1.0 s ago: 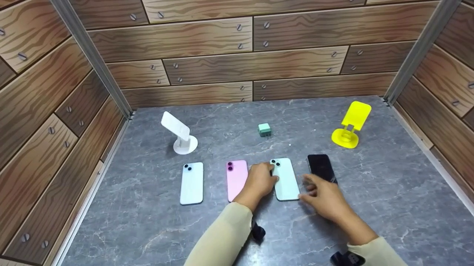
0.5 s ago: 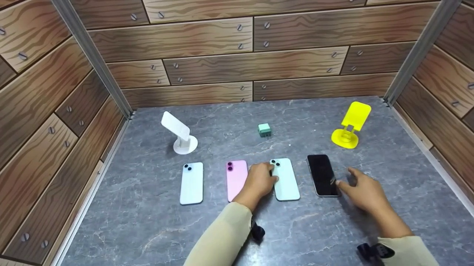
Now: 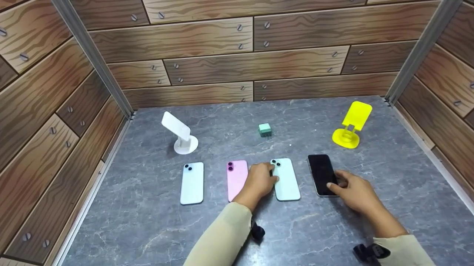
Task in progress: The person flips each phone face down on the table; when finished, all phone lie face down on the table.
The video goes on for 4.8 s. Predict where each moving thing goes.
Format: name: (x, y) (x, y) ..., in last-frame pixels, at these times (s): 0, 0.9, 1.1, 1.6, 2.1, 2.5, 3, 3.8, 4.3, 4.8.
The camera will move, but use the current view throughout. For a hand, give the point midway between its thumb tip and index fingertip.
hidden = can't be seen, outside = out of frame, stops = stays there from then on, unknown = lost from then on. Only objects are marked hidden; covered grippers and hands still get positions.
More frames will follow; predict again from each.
left hand: (282, 177) (312, 176) (317, 180) (323, 185) (325, 189) (325, 192) (327, 191) (321, 159) stops
right hand: (335, 179) (336, 179) (336, 180) (336, 180) (336, 180) (339, 178) (342, 187) (349, 188) (345, 191) (353, 184)

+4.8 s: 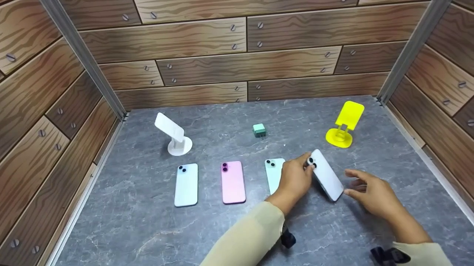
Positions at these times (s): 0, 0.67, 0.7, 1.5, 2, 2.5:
left hand: (316, 161) (319, 162) (319, 163) (323, 175) (328, 183) (329, 188)
right hand: (346, 183) (345, 190) (345, 191) (347, 194) stops

